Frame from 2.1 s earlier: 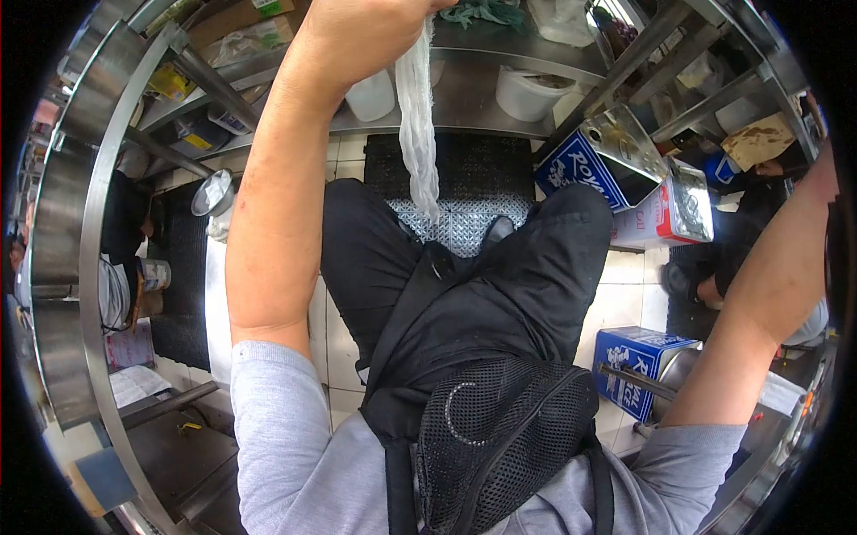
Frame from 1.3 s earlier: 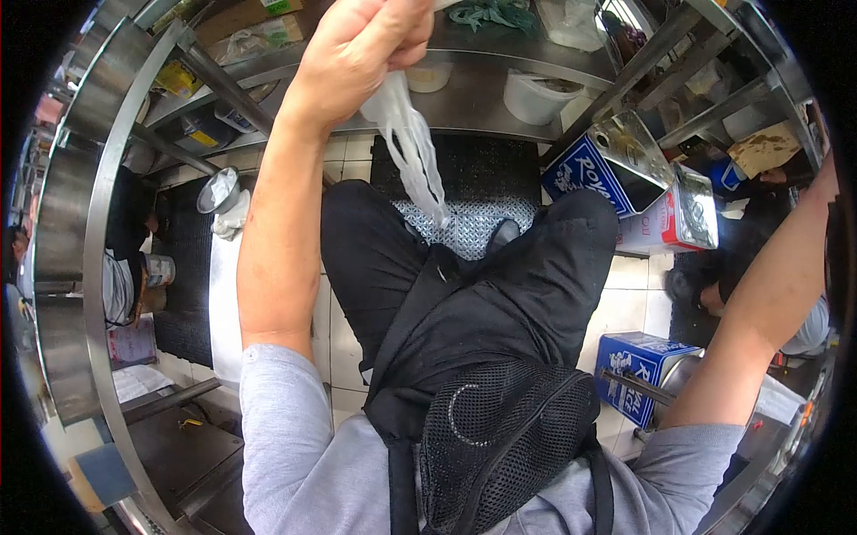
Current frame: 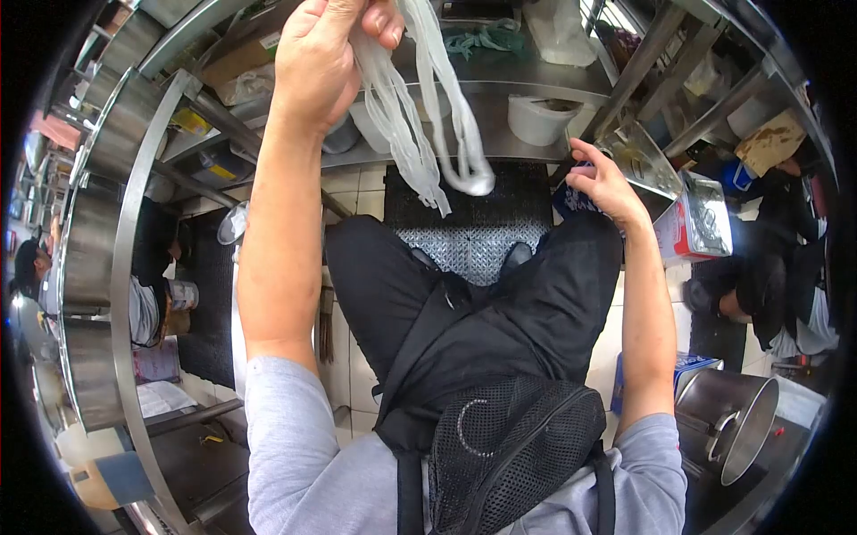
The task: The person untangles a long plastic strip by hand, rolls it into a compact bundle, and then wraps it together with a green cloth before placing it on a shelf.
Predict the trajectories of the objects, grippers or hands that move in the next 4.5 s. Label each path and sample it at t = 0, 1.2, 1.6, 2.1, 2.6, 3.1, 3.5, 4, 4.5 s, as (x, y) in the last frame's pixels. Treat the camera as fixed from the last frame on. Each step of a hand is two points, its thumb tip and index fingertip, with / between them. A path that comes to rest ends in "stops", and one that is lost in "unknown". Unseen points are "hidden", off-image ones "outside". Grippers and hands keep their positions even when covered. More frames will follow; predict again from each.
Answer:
white plastic bag strip: (408, 53) (466, 96) (469, 97) (439, 186) (406, 121) (443, 229) (486, 197) (502, 128) (468, 81)
left hand: outside (460, 58)/(467, 57) (466, 53)/(474, 53) (492, 64)/(485, 46) (339, 35)/(351, 27) (451, 196)/(446, 133) (503, 228)/(505, 161) (480, 138)/(464, 153) (430, 37)/(452, 70)
right hand: (571, 174)/(572, 138) (476, 113)/(468, 84) (465, 133)/(458, 109) (422, 158)/(434, 68) (438, 157)/(441, 168) (441, 216)/(448, 209) (475, 204)/(480, 202) (538, 119)/(542, 150) (486, 85)/(493, 119)

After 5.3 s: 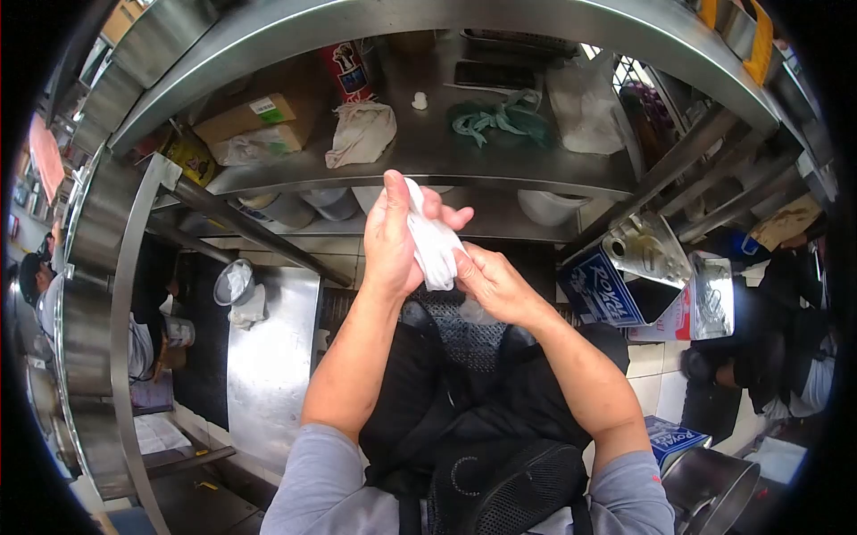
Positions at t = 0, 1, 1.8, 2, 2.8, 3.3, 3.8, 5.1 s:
white plastic bag strip: (431, 241) (440, 269) (490, 269) (480, 247) (430, 246) (424, 251) (454, 242) (434, 247)
left hand: (380, 168)/(424, 193) (447, 239)/(423, 190) (491, 289)/(481, 281) (485, 257)/(479, 263) (389, 184)/(404, 198) (416, 197)/(406, 206) (438, 203)/(425, 207) (418, 203)/(427, 214)
right hand: (451, 254)/(449, 270) (452, 289)/(457, 290) (499, 274)/(493, 261) (502, 251)/(495, 249) (461, 236)/(455, 248) (409, 289)/(418, 287) (446, 249)/(440, 280) (453, 274)/(451, 241)

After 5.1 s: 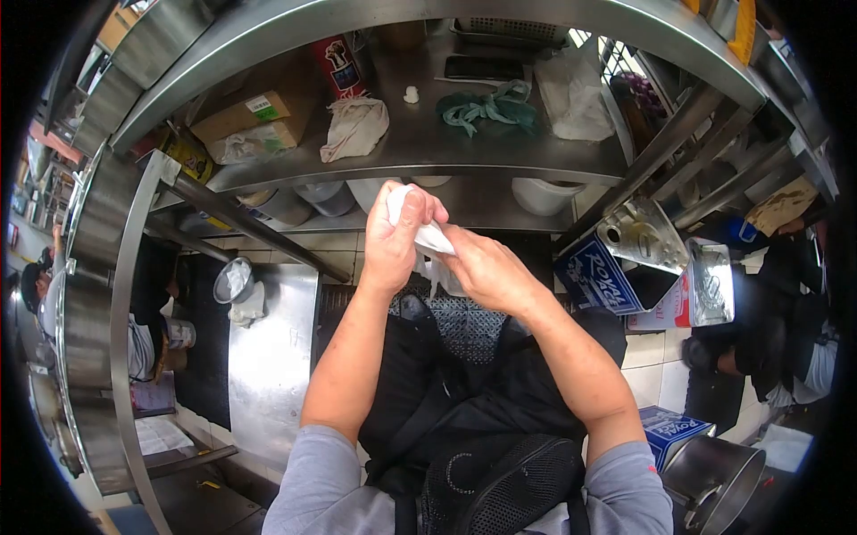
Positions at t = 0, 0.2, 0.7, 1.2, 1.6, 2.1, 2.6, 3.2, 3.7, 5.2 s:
white plastic bag strip: (426, 231) (437, 235) (439, 232) (461, 250) (475, 261) (456, 222) (443, 214) (465, 232) (463, 211) (517, 275)
left hand: (407, 187)/(417, 199) (437, 205)/(435, 209) (456, 224)/(453, 210) (477, 287)/(504, 215) (465, 273)/(466, 250) (449, 233)/(439, 264) (453, 218)/(451, 235) (480, 260)/(466, 235) (454, 224)/(443, 231) (482, 284)/(480, 268)
right hand: (446, 259)/(443, 226) (441, 267)/(449, 187) (453, 260)/(452, 230) (484, 279)/(485, 269) (490, 271)/(483, 251) (483, 253)/(472, 191) (447, 248)/(457, 240) (465, 217)/(470, 233) (470, 208)/(474, 218) (498, 246)/(503, 251)

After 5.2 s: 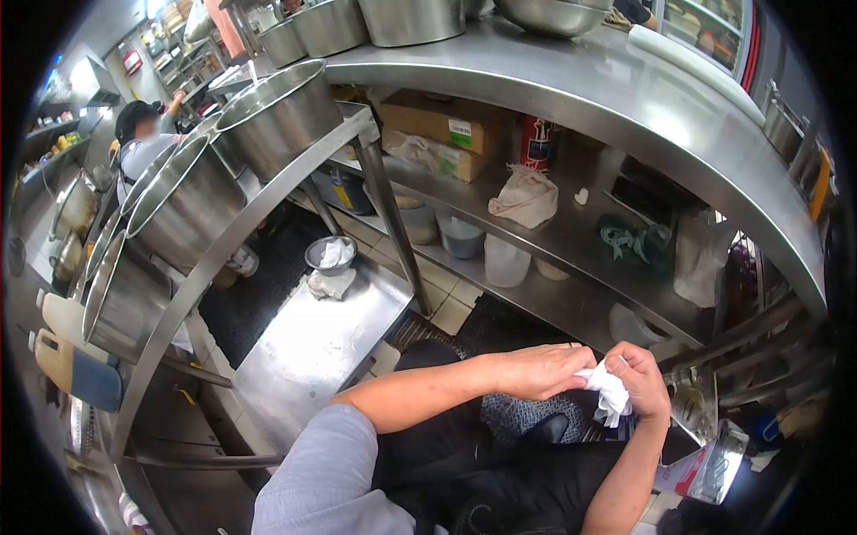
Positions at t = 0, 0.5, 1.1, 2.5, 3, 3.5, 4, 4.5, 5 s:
white plastic bag strip: (607, 389) (605, 377) (605, 330) (577, 300) (582, 290) (577, 319) (602, 368) (587, 316) (595, 316)
left hand: (579, 385)/(584, 371) (586, 385)/(614, 353) (579, 333)/(594, 318) (575, 300)/(564, 299) (583, 289)/(566, 293) (574, 320)/(563, 298) (605, 366)/(608, 329) (579, 299)/(577, 307) (581, 323)/(585, 307)
right hand: (604, 360)/(603, 366) (604, 340)/(608, 348) (596, 339)/(588, 335) (560, 336)/(563, 340) (561, 339)/(566, 344) (558, 358)/(568, 357) (607, 347)/(606, 343) (575, 338)/(581, 330) (591, 336)/(592, 335)

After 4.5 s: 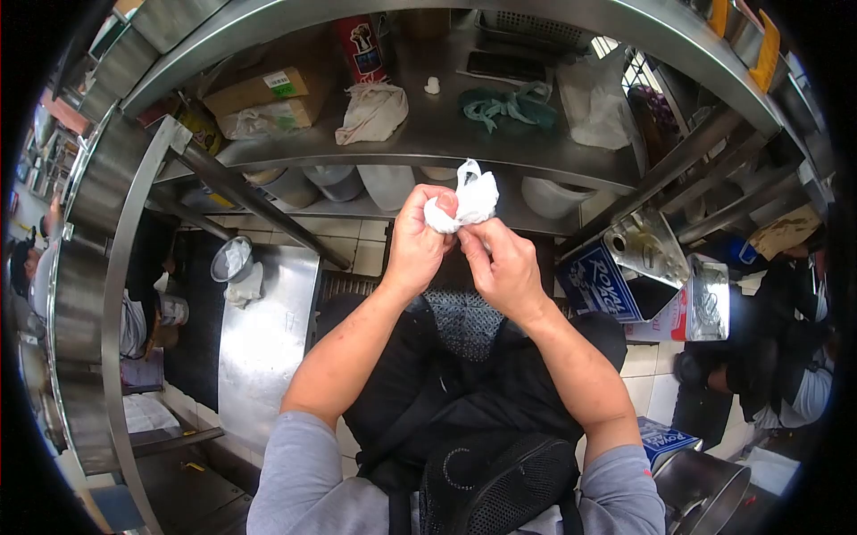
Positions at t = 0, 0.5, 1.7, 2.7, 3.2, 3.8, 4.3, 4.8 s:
left hand: (448, 189)/(454, 198) (466, 213)/(465, 194) (463, 227)/(472, 192) (470, 227)/(476, 223) (468, 219)/(475, 213) (476, 223)/(477, 211) (474, 212)/(477, 202) (467, 211)/(470, 203)
right hand: (466, 232)/(469, 221) (481, 223)/(483, 221) (494, 234)/(483, 220) (492, 227)/(489, 218) (483, 229)/(487, 217) (496, 227)/(485, 220) (494, 226)/(489, 214) (481, 238)/(473, 232)

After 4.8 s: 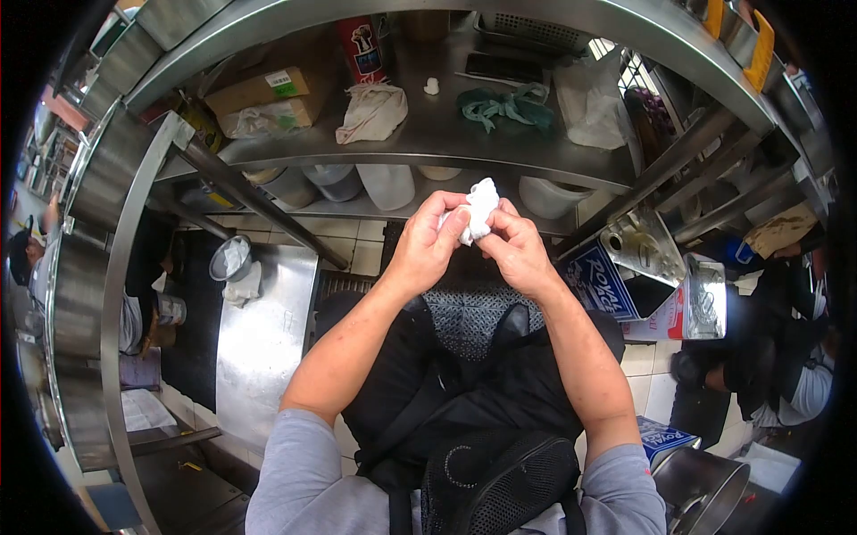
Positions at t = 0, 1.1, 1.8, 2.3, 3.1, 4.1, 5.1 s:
white plastic bag strip: (479, 210) (466, 200) (463, 197) (458, 190) (462, 194) (490, 232) (458, 211)
left hand: (466, 207)/(468, 201) (468, 206)/(463, 188) (460, 196)/(455, 185) (460, 200)/(445, 181) (465, 211)/(437, 178) (478, 241)/(474, 225) (457, 234)/(472, 183)
right hand: (479, 234)/(471, 229) (474, 216)/(476, 228) (474, 229)/(473, 235) (479, 204)/(456, 227) (479, 215)/(482, 224) (503, 200)/(498, 198) (473, 229)/(483, 205)

